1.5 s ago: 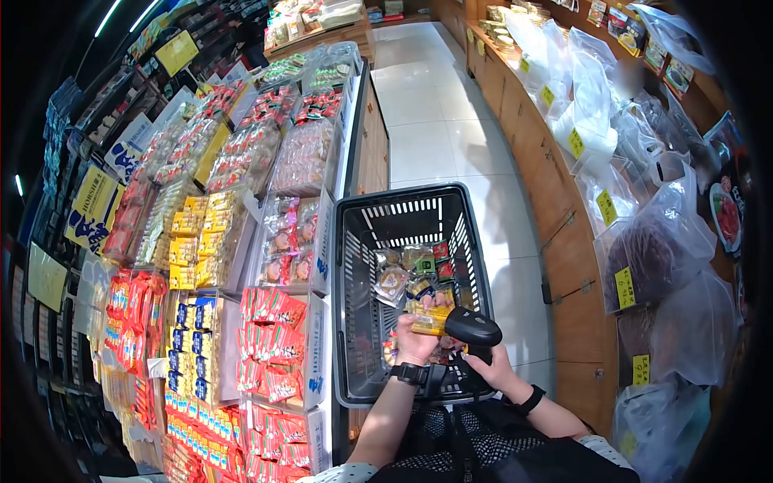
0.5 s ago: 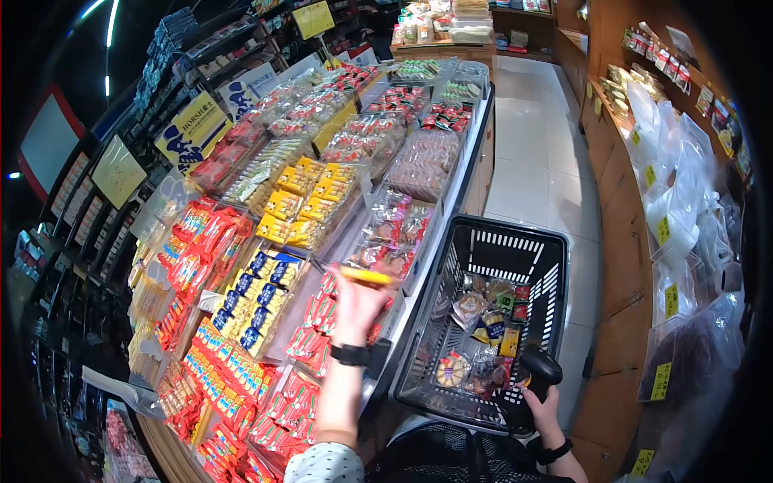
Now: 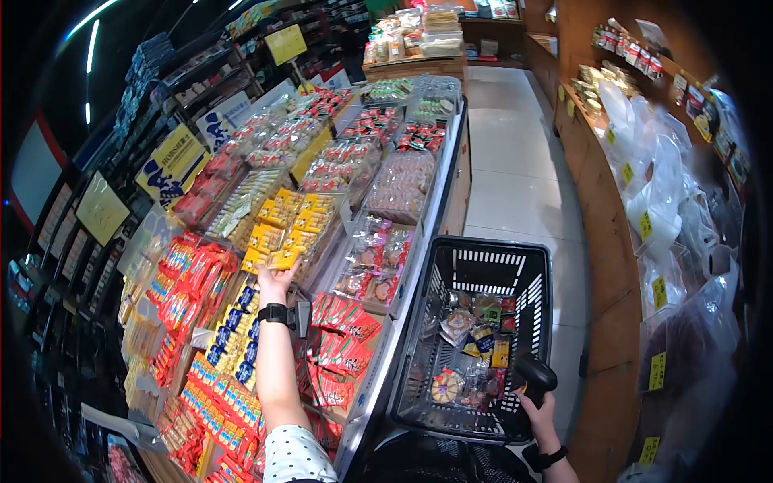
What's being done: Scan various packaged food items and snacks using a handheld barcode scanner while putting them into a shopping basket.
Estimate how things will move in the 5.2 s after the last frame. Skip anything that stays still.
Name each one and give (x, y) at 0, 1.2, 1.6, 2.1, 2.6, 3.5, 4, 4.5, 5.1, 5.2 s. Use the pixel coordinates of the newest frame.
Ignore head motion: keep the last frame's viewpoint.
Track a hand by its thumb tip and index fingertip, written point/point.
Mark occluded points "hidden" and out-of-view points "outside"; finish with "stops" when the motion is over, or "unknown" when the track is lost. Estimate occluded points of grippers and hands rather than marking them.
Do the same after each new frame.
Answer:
black handheld barcode scanner: (535, 374) (535, 364) (535, 372) (528, 371) (448, 389) (491, 374) (464, 376) (489, 382) (518, 386) (522, 383)
yellow snack packet: (284, 258) (280, 285) (280, 285) (280, 285) (280, 285) (279, 284) (278, 283) (274, 267) (289, 254) (285, 255)
yellow snack packet: (500, 353) (500, 353) (496, 356) (416, 349) (420, 367) (306, 226) (299, 235) stops
left hand: (251, 261)/(271, 250) (506, 348)/(495, 346) (491, 348)/(490, 352) (418, 335)/(422, 345) (414, 364)/(417, 364) (282, 232)/(288, 232) (285, 287)/(242, 277) (284, 275)/(246, 255) (300, 260)/(279, 242) (288, 252)/(262, 243)
right hand: (521, 395)/(525, 384) (523, 382)/(526, 371) (522, 391)/(528, 374) (515, 389)/(520, 378) (441, 416)/(440, 403) (479, 394)/(479, 383) (452, 398)/(458, 385) (477, 399)/(481, 389) (503, 402)/(510, 392) (508, 401)/(514, 392)

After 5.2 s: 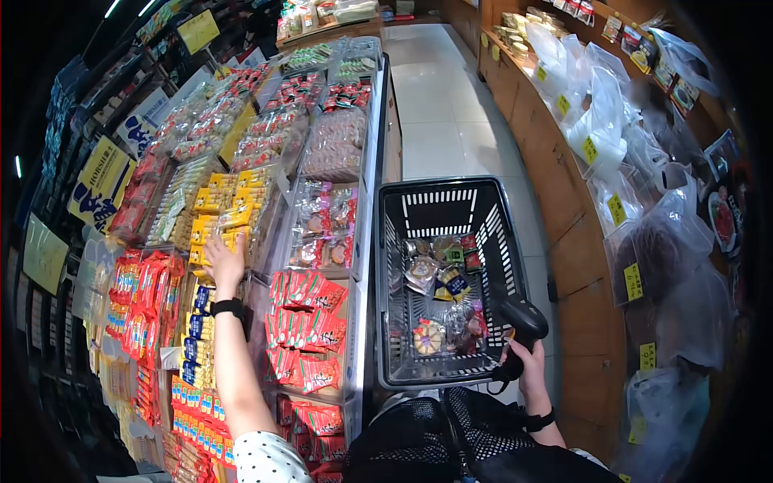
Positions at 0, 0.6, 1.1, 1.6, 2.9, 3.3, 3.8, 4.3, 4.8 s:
black handheld barcode scanner: (523, 319) (515, 324) (495, 322) (496, 318) (541, 300) (544, 291) (532, 306) (450, 349) (455, 354)
blue and yellow snack packet: (454, 281) (454, 281) (454, 281) (454, 281) (454, 281) (457, 278) (434, 280) (393, 336) (221, 367)
left hand: (239, 234)/(210, 231) (212, 276)/(193, 280) (229, 275)/(194, 261) (209, 246)/(169, 222) (462, 294)/(465, 274) (464, 277)/(466, 270) (458, 298)/(447, 259) (399, 369)/(380, 327) (217, 370)/(202, 380)
right hand: (514, 341)/(516, 330) (503, 343)/(509, 332) (485, 339)/(490, 330) (486, 336)/(491, 324) (534, 317)/(535, 312) (537, 307)/(537, 303) (528, 326)/(528, 317) (452, 375)/(449, 363) (451, 378)/(454, 356)

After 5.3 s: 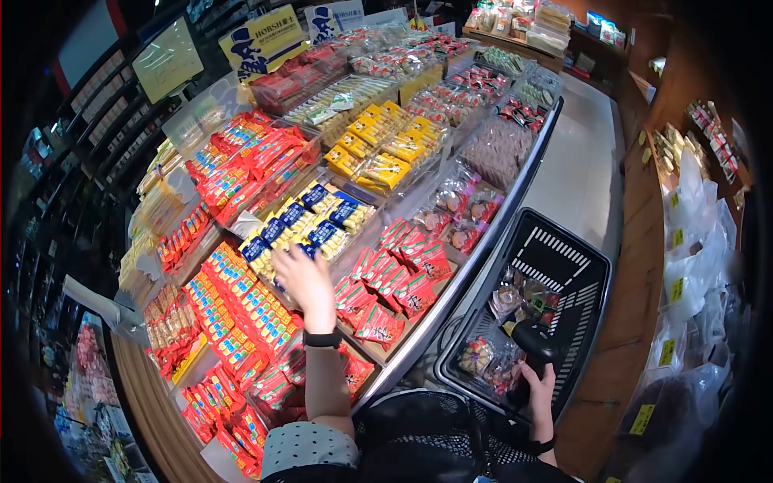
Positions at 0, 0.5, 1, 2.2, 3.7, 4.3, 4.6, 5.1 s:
black handheld barcode scanner: (535, 344) (586, 355) (590, 357) (578, 358) (555, 337) (584, 340) (583, 344) (597, 348)
blue and yellow snack packet: (511, 326) (511, 326) (524, 312) (540, 323) (286, 268) (285, 261) stops
left hand: (321, 248)/(296, 241) (536, 319)/(538, 305) (524, 324)/(525, 300) (546, 331)/(549, 319) (280, 269)/(269, 230) (319, 264)/(305, 234) (601, 396)/(620, 400) (646, 380)/(664, 383)
right hand: (522, 365)/(528, 351) (572, 366)/(577, 360) (581, 367)/(583, 360) (572, 375)/(577, 364) (541, 352)/(547, 345) (572, 350)/(574, 347) (575, 351)/(573, 349) (587, 357)/(588, 355)

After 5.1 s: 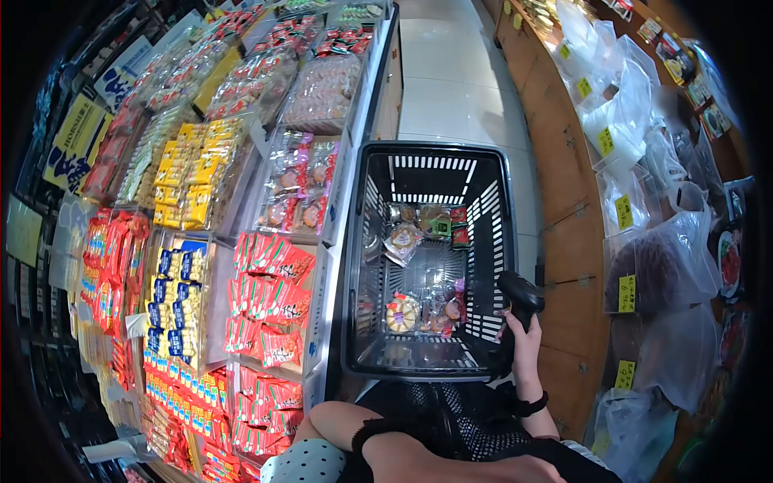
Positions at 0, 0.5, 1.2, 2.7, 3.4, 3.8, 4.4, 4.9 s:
black handheld barcode scanner: (521, 293) (511, 286) (504, 277) (429, 289) (424, 276) (440, 274) (478, 264) (502, 280)
pink-edged clear pastry packet: (440, 313) (440, 313) (445, 295) (398, 245) (297, 204) (310, 198) (311, 208) (311, 208)
left hand: outside (511, 331)/(513, 309) (453, 306)/(448, 268) (365, 269)/(379, 242) (286, 215)/(284, 199) (311, 217)/(306, 191) (418, 324)/(417, 292) (438, 312)/(448, 291)
right hand: (510, 311)/(513, 304) (502, 302)/(506, 297) (493, 293)/(498, 288) (420, 318)/(429, 297) (415, 303)/(422, 287) (430, 302)/(439, 287) (467, 280)/(474, 275) (492, 296)/(499, 291)

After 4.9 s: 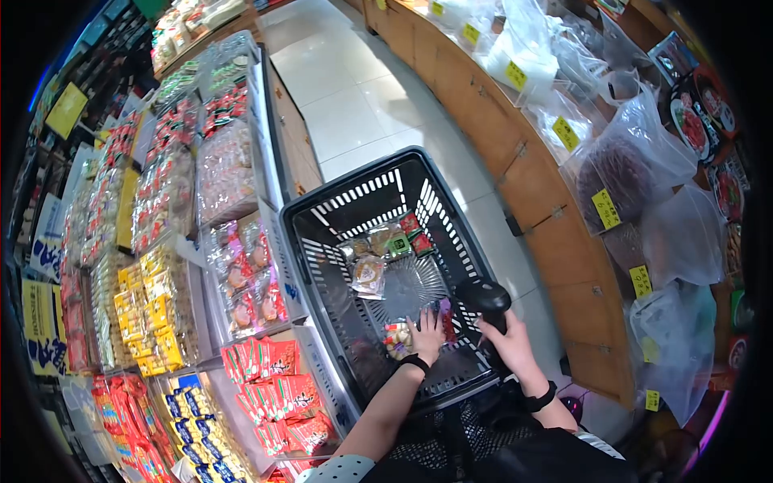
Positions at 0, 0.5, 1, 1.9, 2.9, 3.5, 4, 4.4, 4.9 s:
black handheld barcode scanner: (483, 298) (482, 295) (481, 292) (487, 291) (502, 304) (485, 306) (486, 302) (495, 312) (471, 317)
pink-edged clear pastry packet: (442, 324) (437, 317) (438, 320) (441, 313) (371, 309) (250, 252) (257, 229) (256, 243) (256, 243)
left hand: (438, 334)/(437, 310) (451, 333)/(441, 302) (445, 334)/(447, 300) (443, 309)/(438, 299) (379, 354)/(384, 339) (238, 249)/(240, 249) (257, 244)/(235, 216) (366, 372)/(333, 347) (383, 412)/(349, 382)
right hand: (481, 320)/(485, 309) (486, 317)/(488, 305) (485, 314)/(489, 302) (492, 310)/(496, 304) (509, 330)/(503, 320) (489, 330)/(491, 316) (486, 325)/(490, 315) (487, 335)/(487, 322) (469, 337)/(472, 323)

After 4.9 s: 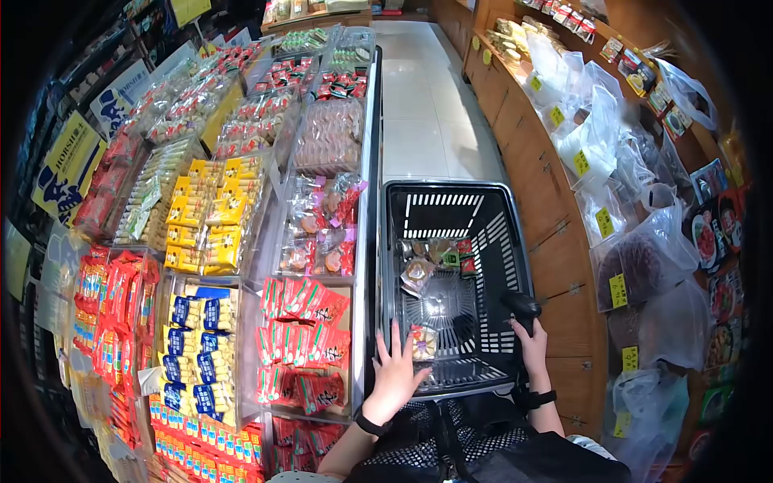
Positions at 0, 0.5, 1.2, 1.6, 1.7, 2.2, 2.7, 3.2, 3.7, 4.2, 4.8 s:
black handheld barcode scanner: (521, 307) (523, 266) (497, 128) (489, 111) (488, 106) (489, 105) (484, 108) (489, 110) (477, 87) (470, 89) (466, 90)
black plastic shopping basket: (451, 287) (452, 254) (447, 136) (442, 134) stops
clear-wrapped round pastry with white label: (417, 274) (417, 274) (417, 274) (417, 274) (417, 274) (417, 274) (410, 155) (435, 152) (425, 145) (386, 158) (315, 199)
left hand: (427, 371)/(410, 332) (432, 328)/(418, 301) (424, 139)/(422, 133) (418, 120)/(413, 104) (418, 121)/(413, 105) (449, 91)/(441, 86) (427, 134)/(417, 118) (448, 96)/(441, 102) (427, 68)/(443, 76) (390, 66)/(394, 74) (349, 114)/(337, 130)
right hand: (516, 321)/(518, 314) (519, 276)/(522, 272) (493, 132)/(496, 136) (490, 115)/(491, 115) (489, 110)/(489, 110) (490, 107)/(492, 111) (484, 111)/(487, 113) (489, 113)/(491, 116) (479, 92)/(478, 88) (474, 95)/(472, 93) (469, 96)/(466, 96)

